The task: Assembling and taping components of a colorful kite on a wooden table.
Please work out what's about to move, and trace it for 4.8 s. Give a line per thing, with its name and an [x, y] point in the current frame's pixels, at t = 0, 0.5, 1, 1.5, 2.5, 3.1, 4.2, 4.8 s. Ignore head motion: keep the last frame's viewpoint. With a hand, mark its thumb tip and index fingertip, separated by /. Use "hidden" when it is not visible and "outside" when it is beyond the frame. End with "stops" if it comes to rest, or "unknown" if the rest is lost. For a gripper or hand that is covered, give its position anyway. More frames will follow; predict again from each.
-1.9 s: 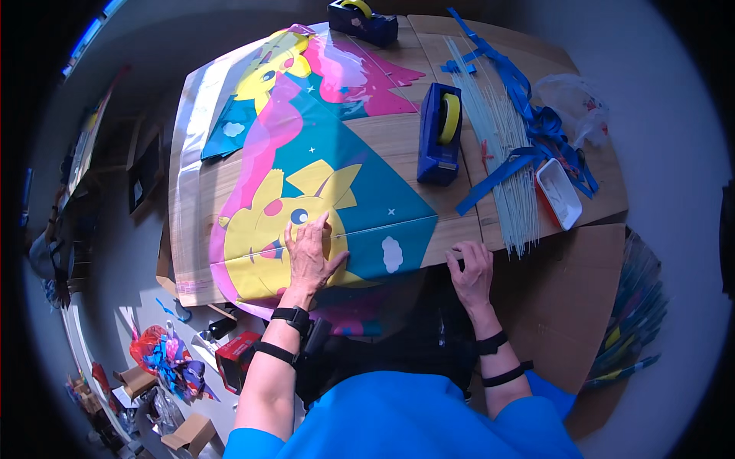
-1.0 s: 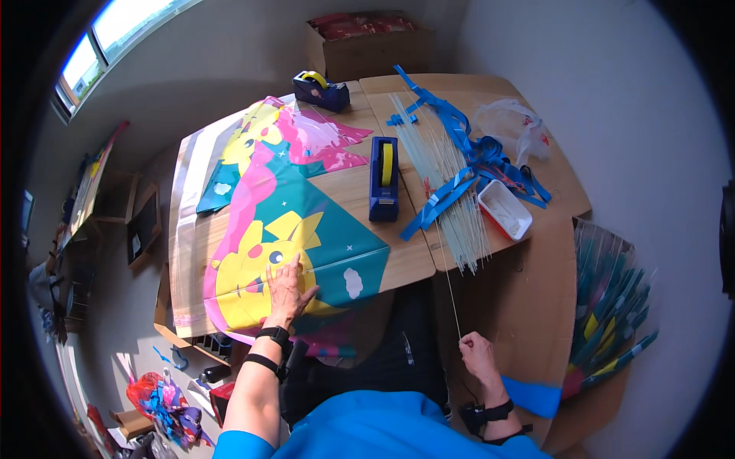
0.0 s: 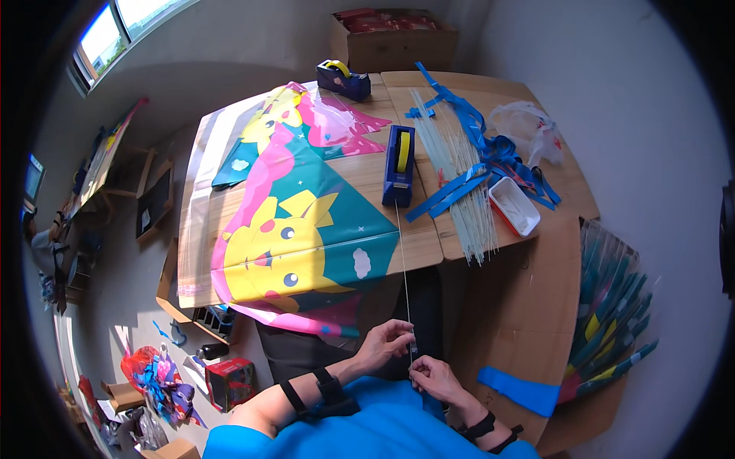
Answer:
thin white kite rod: [405, 287] [374, 274] [376, 270] [386, 268] [387, 262] [393, 263] [362, 248] [344, 142]
long strip of clear tape: hidden hidden hidden hidden hidden [403, 154] [416, 280] [409, 282]
left hand: [411, 337]/[411, 328] [394, 322]/[397, 321] [363, 315]/[369, 304] [377, 305]/[383, 295] [381, 304]/[388, 297] [389, 299]/[395, 294] [370, 267]/[376, 270] [404, 174]/[401, 184]
right hand: [410, 373]/[411, 372] [417, 285]/[418, 287] [406, 190]/[415, 192] [403, 179]/[410, 180] [401, 159]/[409, 166] [402, 155]/[406, 162] [428, 366]/[429, 365] [414, 382]/[412, 382]

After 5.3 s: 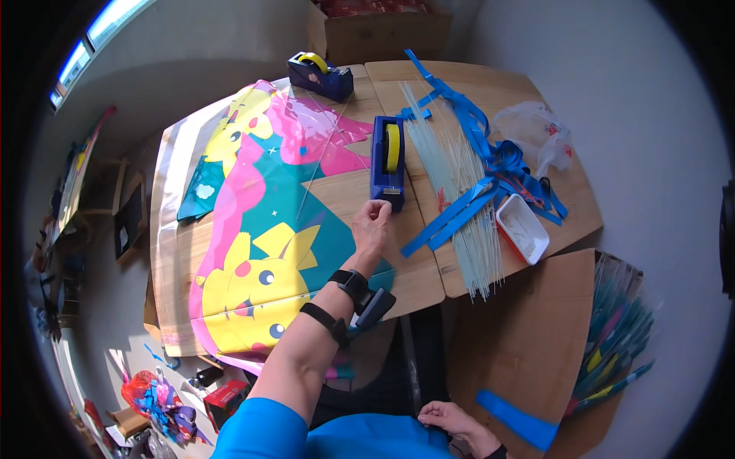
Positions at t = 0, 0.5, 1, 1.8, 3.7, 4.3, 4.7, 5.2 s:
long strip of clear tape: [405, 327] [294, 371] [308, 383] [330, 393] [301, 295] stops
left hand: [387, 202]/[385, 206] [166, 344]/[167, 339] [201, 369]/[201, 367] [226, 376]/[228, 374] [205, 311]/[207, 310] [217, 314]/[218, 317] stops
right hand: [421, 416]/[421, 414] [419, 372]/[421, 369] [434, 369]/[434, 366] [443, 383]/[447, 380] [413, 261]/[417, 259] [420, 259]/[421, 257] [421, 259]/[422, 257] [411, 262]/[414, 260]

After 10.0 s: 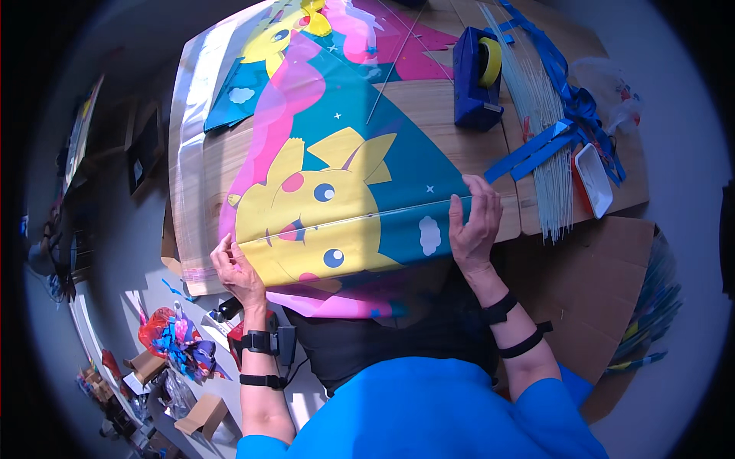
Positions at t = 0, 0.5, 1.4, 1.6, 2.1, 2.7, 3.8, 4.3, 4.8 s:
teal and pink Pikachu kite sheet: [335, 205] [335, 205] [335, 205] [334, 196] [352, 176] [356, 175] [355, 175] [352, 175] [341, 189]
long strip of clear tape: [354, 217] [361, 213] [361, 213] [392, 205] hidden hidden hidden hidden hidden
left hand: [238, 246]/[230, 237] [292, 256]/[255, 232] [341, 218]/[339, 183] [427, 189]/[442, 164] [455, 198]/[447, 189] [463, 195]/[459, 187] [470, 189]/[462, 183] [462, 195]/[455, 186] [461, 203]/[456, 197]
right hand: [452, 199]/[463, 180] [298, 267]/[299, 218] [465, 213]/[482, 205] [446, 208]/[450, 214] [462, 216]/[468, 220] [479, 201]/[482, 197] [470, 198]/[464, 198] [467, 193]/[461, 197] [499, 147]/[493, 148]

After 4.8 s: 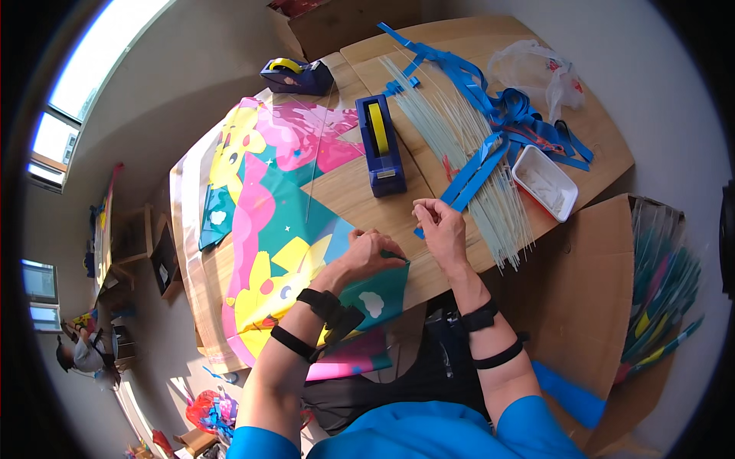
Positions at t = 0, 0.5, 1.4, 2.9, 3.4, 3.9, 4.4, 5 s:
teal and pink Pikachu kite sheet: [296, 281] [301, 270] [281, 271] [283, 275] [283, 277] [282, 277] [285, 274] [305, 293]
short piece of clear tape: hidden [391, 156] [392, 193] [397, 232] [390, 231] [393, 232] [390, 234] hidden
left hand: [402, 266]/[399, 260] [398, 232]/[400, 226] [377, 232]/[376, 227] [385, 235]/[387, 229] [384, 236]/[382, 230] [381, 238]/[382, 226] [383, 235]/[381, 217] [377, 255]/[343, 220]
right hand: [417, 204]/[416, 205] [393, 161]/[398, 170] [411, 222]/[399, 195] [428, 256]/[398, 233] [397, 232]/[403, 228] [400, 225]/[398, 230] [394, 236]/[393, 230] [422, 231]/[423, 228]

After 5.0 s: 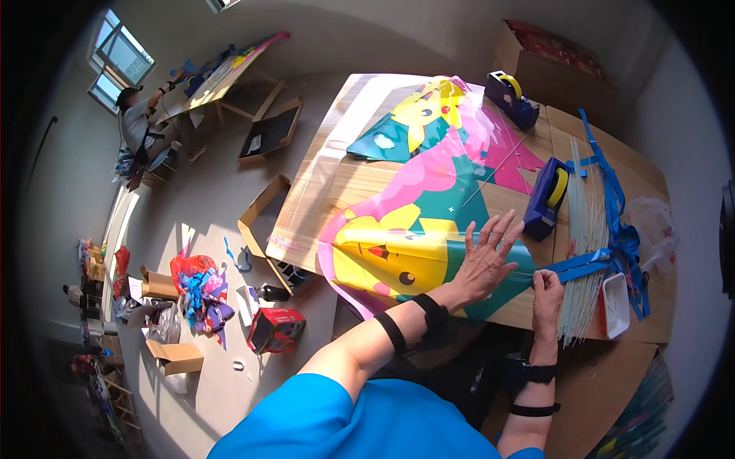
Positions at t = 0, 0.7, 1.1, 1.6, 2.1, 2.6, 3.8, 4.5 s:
teal and pink Pikachu kite sheet: [423, 252] [450, 267] [483, 295] [439, 281] [401, 241] [428, 221] [442, 227] [442, 227]
left hand: [508, 265]/[517, 225] [340, 254]/[344, 254] [321, 245]/[317, 233] [341, 204]/[440, 171] [364, 249]/[390, 221] [384, 204]/[390, 195] [397, 291]/[393, 257] [420, 284]/[423, 256]
right hand: [536, 273]/[536, 272] [574, 294]/[573, 291] [653, 279]/[670, 266] outside [507, 289]/[474, 268] [543, 294]/[548, 289] [430, 296]/[441, 264] [518, 189]/[521, 180]

